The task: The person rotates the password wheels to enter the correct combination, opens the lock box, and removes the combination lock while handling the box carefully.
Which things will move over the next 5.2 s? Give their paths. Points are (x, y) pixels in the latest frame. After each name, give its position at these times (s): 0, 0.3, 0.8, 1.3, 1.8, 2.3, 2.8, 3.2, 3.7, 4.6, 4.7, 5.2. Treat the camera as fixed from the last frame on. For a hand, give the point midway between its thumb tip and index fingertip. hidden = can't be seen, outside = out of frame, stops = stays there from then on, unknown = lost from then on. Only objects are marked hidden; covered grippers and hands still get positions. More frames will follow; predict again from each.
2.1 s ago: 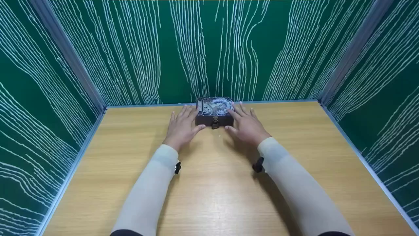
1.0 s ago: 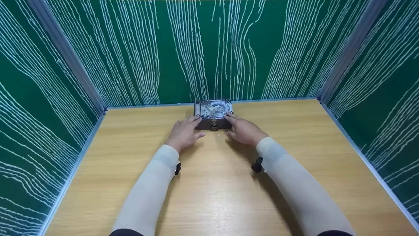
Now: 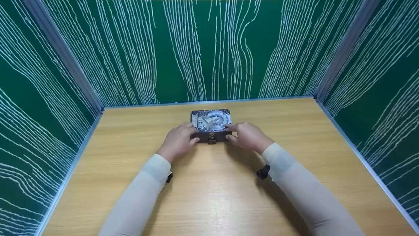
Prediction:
left hand: (207, 135) (207, 135) (217, 144) (218, 140) (211, 132) (212, 137) (217, 150) (218, 152) (219, 152) (219, 143) stops
right hand: (234, 133) (236, 131) (227, 145) (224, 142) (230, 129) (231, 133) (228, 151) (228, 153) (225, 151) (225, 144) (224, 142) (225, 137)

